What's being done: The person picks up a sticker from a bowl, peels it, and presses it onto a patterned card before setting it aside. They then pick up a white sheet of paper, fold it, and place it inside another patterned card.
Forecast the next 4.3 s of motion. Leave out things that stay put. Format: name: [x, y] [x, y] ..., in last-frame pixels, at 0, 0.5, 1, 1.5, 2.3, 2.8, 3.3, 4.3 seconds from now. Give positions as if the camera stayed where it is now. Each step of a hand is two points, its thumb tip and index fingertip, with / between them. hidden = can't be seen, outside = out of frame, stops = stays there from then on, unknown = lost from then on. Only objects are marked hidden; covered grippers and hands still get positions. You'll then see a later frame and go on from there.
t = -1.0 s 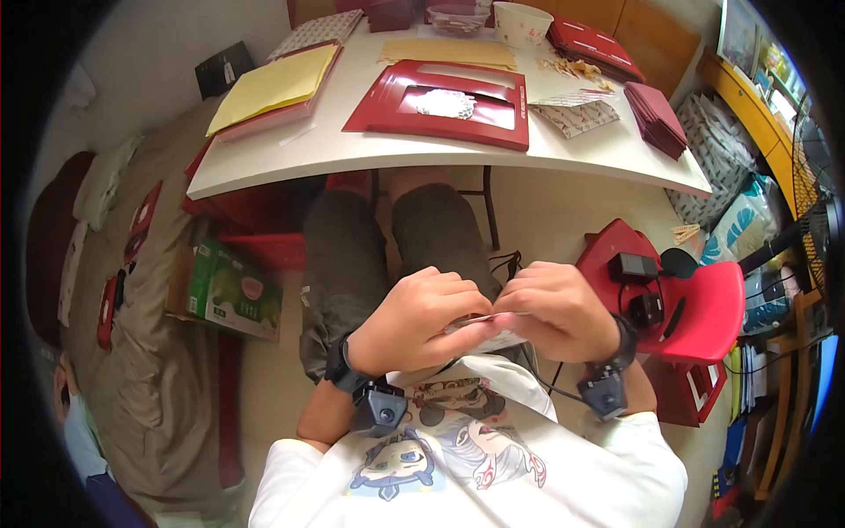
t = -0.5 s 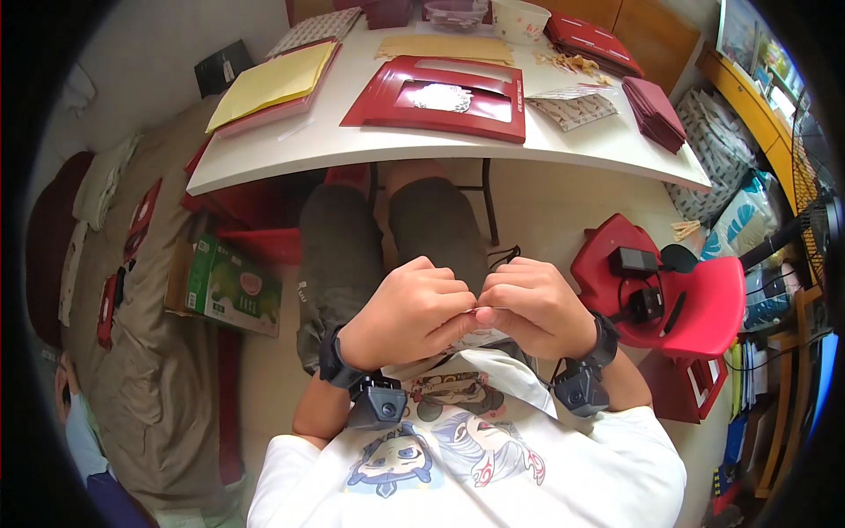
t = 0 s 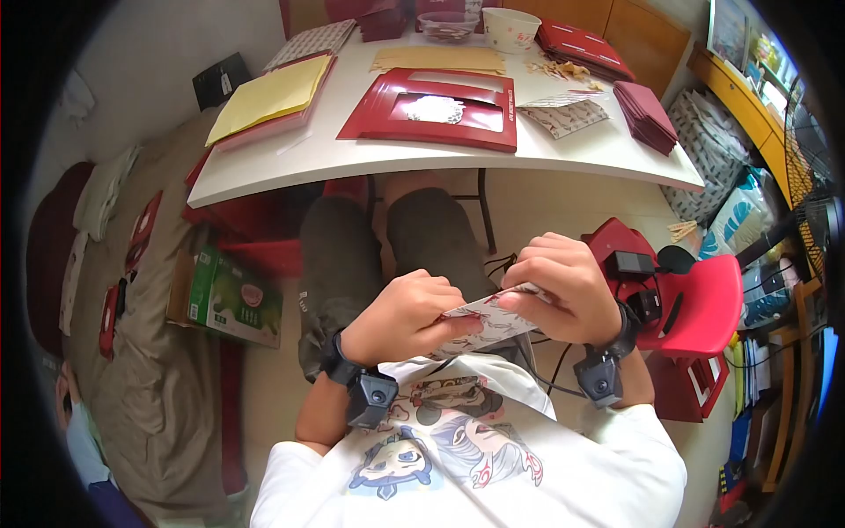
white card with red bow pattern: [486, 321] [440, 262] [411, 244] [378, 236] [393, 255] [393, 259] [419, 248] [444, 254]
left hand: [474, 325]/[458, 324] [423, 281]/[435, 271] [383, 263]/[406, 238] [312, 273]/[345, 212] [441, 295]/[451, 286] [460, 300]/[467, 307] [365, 275]/[403, 263] [409, 281]/[434, 274]
right hand: [505, 295]/[517, 287] [580, 230]/[569, 207] [570, 229]/[569, 219] [471, 298]/[450, 265] [472, 310]/[459, 307] [487, 307]/[467, 318] [505, 290]/[493, 316] [471, 303]/[459, 292]

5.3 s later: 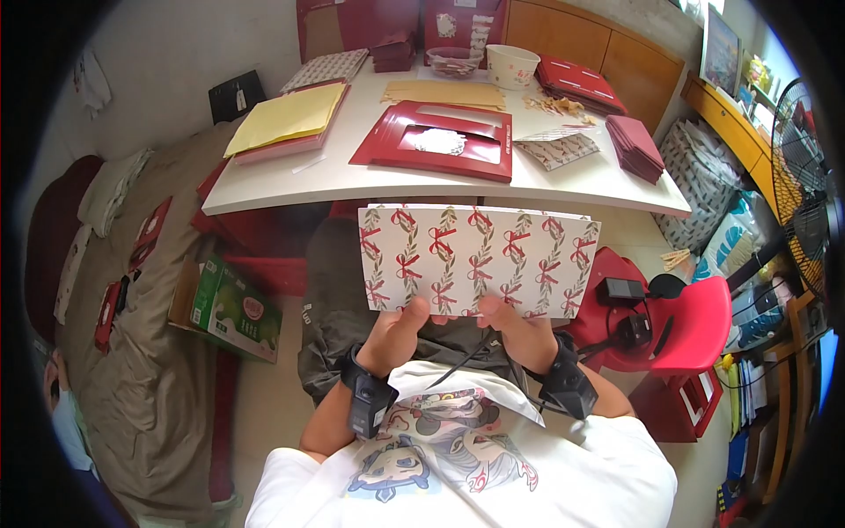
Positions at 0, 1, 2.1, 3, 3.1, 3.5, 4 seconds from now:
white card with red bow pattern: [477, 261] [450, 250] [438, 258] [432, 271] [433, 272] [460, 254] [396, 254]
left hand: [417, 299]/[443, 293] [363, 271]/[393, 278] [389, 333]/[450, 304] [432, 292]/[441, 318] [433, 296]/[441, 318] [418, 301]/[434, 281] [386, 276]/[370, 250]
right hand: [487, 304]/[474, 295] [523, 292]/[500, 278] [523, 283]/[497, 296] [458, 326]/[445, 314] [458, 323]/[446, 314] [480, 311]/[470, 319] [451, 342]/[450, 335]

